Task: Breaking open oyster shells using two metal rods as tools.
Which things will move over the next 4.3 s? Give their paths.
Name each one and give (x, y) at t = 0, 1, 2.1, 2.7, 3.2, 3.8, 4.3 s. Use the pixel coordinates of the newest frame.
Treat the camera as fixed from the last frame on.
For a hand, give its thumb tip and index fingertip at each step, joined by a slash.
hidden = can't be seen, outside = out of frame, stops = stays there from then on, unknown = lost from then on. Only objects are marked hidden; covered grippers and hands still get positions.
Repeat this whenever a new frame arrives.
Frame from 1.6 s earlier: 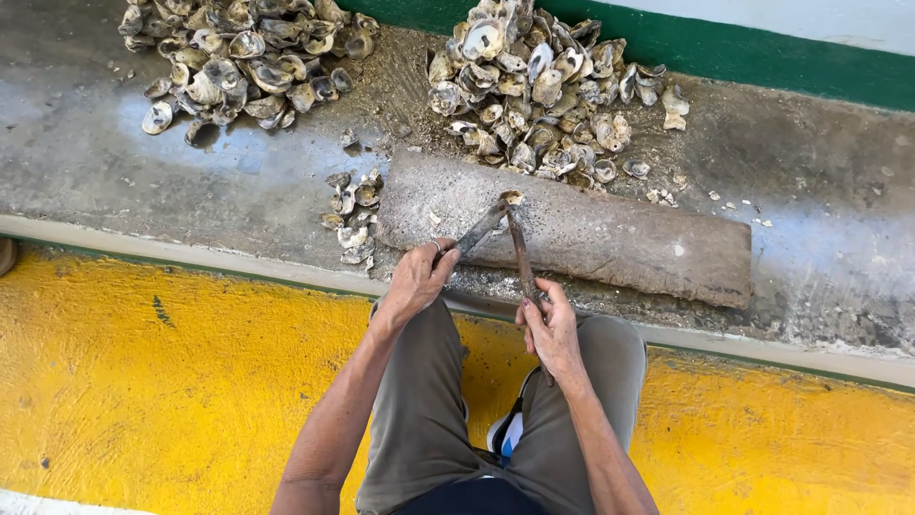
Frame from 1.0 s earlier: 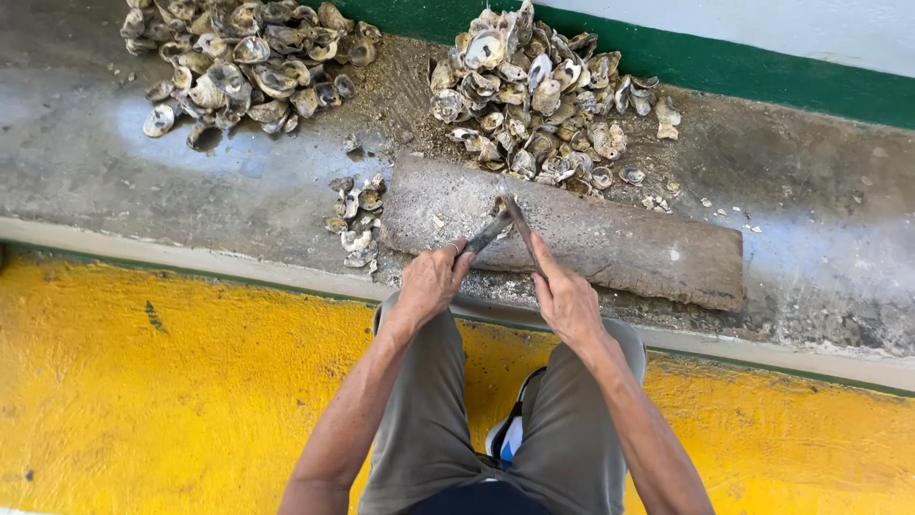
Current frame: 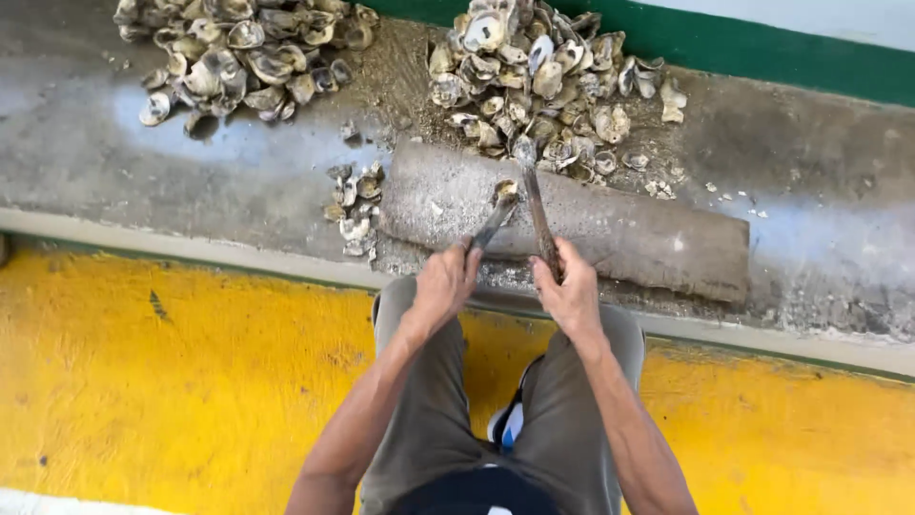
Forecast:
grey metal rod: (488, 230) (534, 276) (559, 266) (563, 263) (561, 267) (549, 268) (495, 227)
rusty brown metal rod: (542, 229) (554, 255) (580, 247) (581, 249) (581, 253) (569, 257) (580, 259)
small yellowish oyster shell: (506, 193) (519, 195) (304, 14) hidden hidden hidden hidden
round grey-brown oyster shell: hidden hidden hidden (509, 126) (517, 222) (531, 225) (531, 225)
left hand: (478, 262)/(472, 251) (500, 205)/(497, 198) (306, 61)/(298, 62) (497, 145)/(506, 138) (507, 211)/(504, 212) (554, 289)/(541, 260) (482, 241)/(479, 221)
right hand: (534, 263)/(541, 239) (531, 287)/(546, 259) (553, 267)/(566, 250) (556, 262)/(568, 248) (556, 265)/(568, 251) (556, 272)/(560, 261) (570, 268)/(569, 262)

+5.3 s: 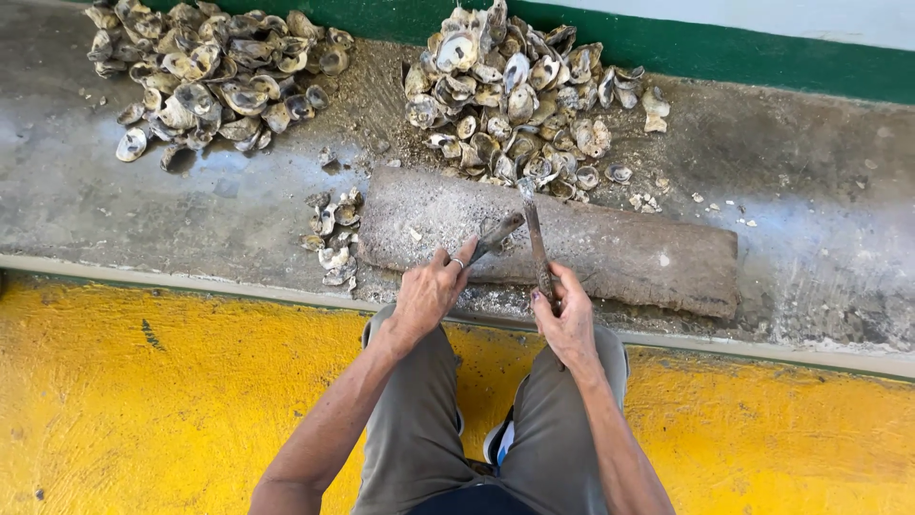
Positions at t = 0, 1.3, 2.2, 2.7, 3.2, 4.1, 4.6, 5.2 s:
grey metal rod: (483, 245) (485, 243) (514, 266) (516, 291) (515, 293) (505, 283) (501, 293) (505, 280)
round grey-brown oyster shell: (496, 236) (496, 236) (496, 236) (501, 237) (493, 251) (489, 263) (484, 275) (485, 265)
left hand: (468, 269)/(472, 234) (467, 272)/(470, 237) (512, 295)/(502, 257) (503, 264)/(497, 224) (500, 250)/(495, 225) (517, 287)/(511, 278) (515, 286)/(510, 277) (518, 287)/(511, 284)
right hand: (536, 294)/(545, 264) (546, 285)/(554, 237) (513, 274)/(532, 250) (514, 283)/(535, 254) (513, 281)/(533, 254) (549, 284)/(551, 241) (549, 294)/(549, 254) (522, 287)/(546, 250)

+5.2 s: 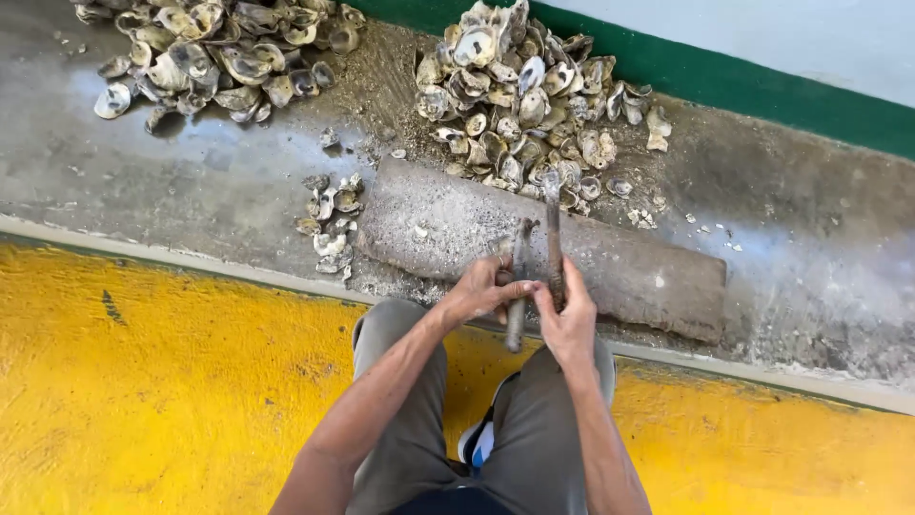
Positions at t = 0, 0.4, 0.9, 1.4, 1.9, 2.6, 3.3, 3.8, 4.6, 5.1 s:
grey metal rod: (518, 285) (529, 292) (528, 293) (539, 290) (537, 287) (537, 290) (541, 291) (543, 291) (530, 278) (502, 259)
rusty brown metal rod: (555, 257) (547, 273) (544, 273) (559, 263) (555, 273) (556, 280) (559, 279) (562, 275) (571, 267) (588, 271)
round grey-brown oyster shell: (503, 267) (505, 246) (503, 240) (496, 237) (512, 240) (374, 93) outside outside hidden hidden
oval blue-grey oyster shell: hidden hidden hidden hidden hidden hidden (529, 164) (517, 197) (518, 237) (518, 237)
left hand: (531, 293)/(522, 289) (516, 257)/(509, 234) (513, 255)/(508, 224) (508, 253)/(494, 216) (516, 260)/(505, 221) (380, 105)/(363, 91) (517, 185)/(540, 159) (527, 202)/(533, 197) (512, 321)/(513, 314) (479, 284)/(491, 284)
right hand: (535, 293)/(561, 259) (522, 297)/(552, 256) (519, 302)/(551, 259) (530, 298)/(566, 257) (531, 292)/(563, 257) (535, 291)/(562, 259) (539, 295)/(564, 264) (540, 291)/(565, 260) (554, 283)/(579, 259) (573, 285)/(588, 261)

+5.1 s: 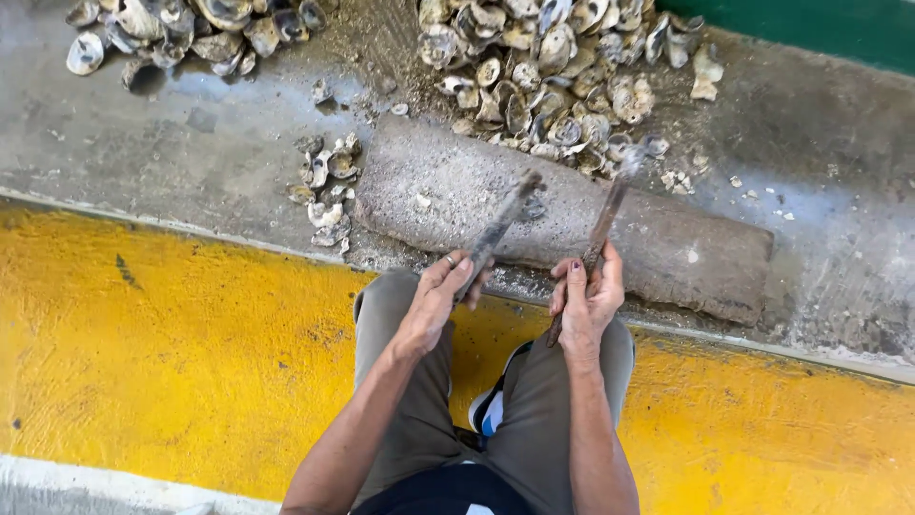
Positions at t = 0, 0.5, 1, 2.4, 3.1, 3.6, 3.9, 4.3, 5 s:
grey metal rod: (496, 232) (504, 225) (481, 213) (481, 218) (475, 218) (478, 217) stops
rusty brown metal rod: (595, 246) (587, 248) (581, 249) (554, 245) (573, 207) (544, 223) (576, 193) (569, 199) (545, 221)
left hand: (469, 261)/(485, 259) (480, 245)/(479, 251) (458, 234)/(461, 213) (464, 240)/(462, 215) (459, 242)/(458, 218) (460, 242)/(461, 222) (461, 241)/(460, 219) (464, 240)/(463, 221) (476, 238)/(471, 221)
right hand: (576, 261)/(597, 233) (574, 261)/(586, 235) (570, 261)/(581, 236) (544, 268)/(567, 229) (569, 251)/(589, 204) (543, 261)/(545, 216) (567, 251)/(580, 206) (566, 252)/(582, 210) (533, 257)/(548, 227)

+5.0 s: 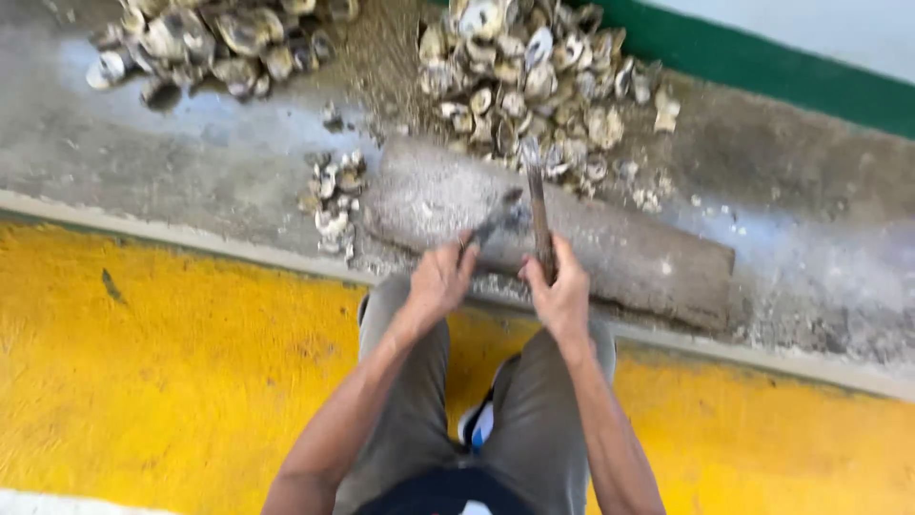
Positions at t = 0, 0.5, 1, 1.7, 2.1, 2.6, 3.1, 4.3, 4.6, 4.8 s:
grey metal rod: (486, 226) (536, 270) (553, 274) (567, 260) (558, 259) (549, 262) (559, 257) (537, 272) (532, 275) (531, 276)
rusty brown metal rod: (540, 229) (555, 254) (566, 239) (590, 240) (579, 243) (570, 241) (580, 245) (560, 244) (554, 252) (550, 253)
oval blue-grey oyster shell: (515, 217) (515, 217) (507, 219) (440, 189) (387, 99) (287, 72) stops
small brownish oyster shell: hidden hidden hidden hidden hidden (479, 125) (508, 155) (518, 222) stops
left hand: (479, 244)/(472, 230) (499, 258)/(488, 221) (531, 233)/(522, 185) (460, 194)/(459, 173) (417, 103)/(406, 71) (480, 147)/(484, 125) (507, 159)/(512, 155) (510, 227)/(503, 209) (509, 228)/(504, 216) (511, 231)/(499, 218)
right hand: (530, 261)/(543, 234) (537, 261)/(546, 243) (557, 264)/(555, 239) (575, 250)/(574, 240) (564, 246)/(566, 235) (553, 249)/(559, 235) (568, 245)/(571, 232) (535, 265)/(552, 241) (529, 268)/(549, 242) (528, 274)/(546, 243)

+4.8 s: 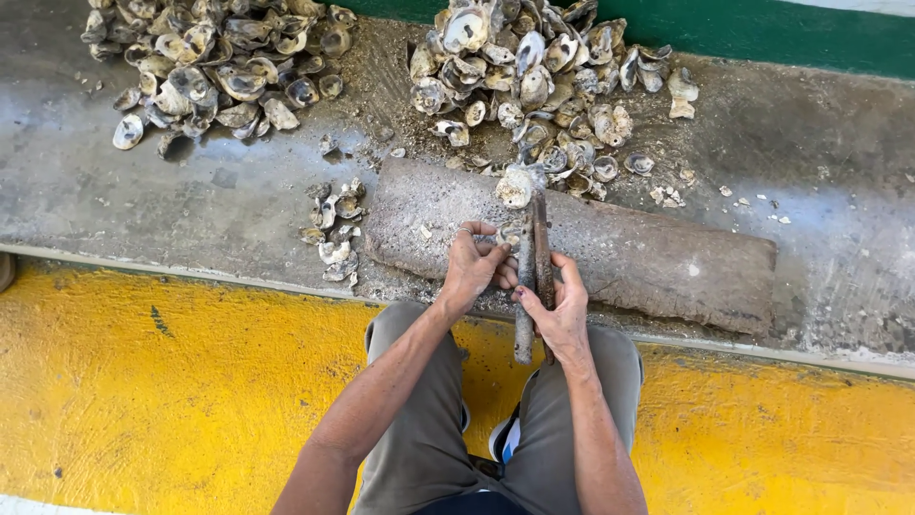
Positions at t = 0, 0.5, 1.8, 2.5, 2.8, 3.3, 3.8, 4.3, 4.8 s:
grey metal rod: (525, 290) (521, 289) (508, 296) (478, 267) (483, 271) (484, 266) (487, 265) (490, 274) (537, 285)
rusty brown metal rod: (543, 265) (537, 265) (520, 265) (537, 251) (529, 272) (545, 253) (568, 239) (536, 250) (558, 254)
left hand: (505, 244)/(493, 232) (496, 242)/(493, 237) (490, 248)/(487, 236) (470, 291)/(468, 255) (475, 294)/(471, 256) (472, 292)/(470, 254) (473, 300)/(473, 260) (487, 299)/(478, 257) (495, 279)/(481, 248)
right hand: (520, 288)/(539, 254) (516, 292)/(535, 257) (504, 282)/(521, 254) (535, 279)/(545, 237) (531, 291)/(529, 246) (555, 287)/(548, 240) (567, 275)/(569, 230) (526, 286)/(539, 257) (536, 274)/(546, 249)

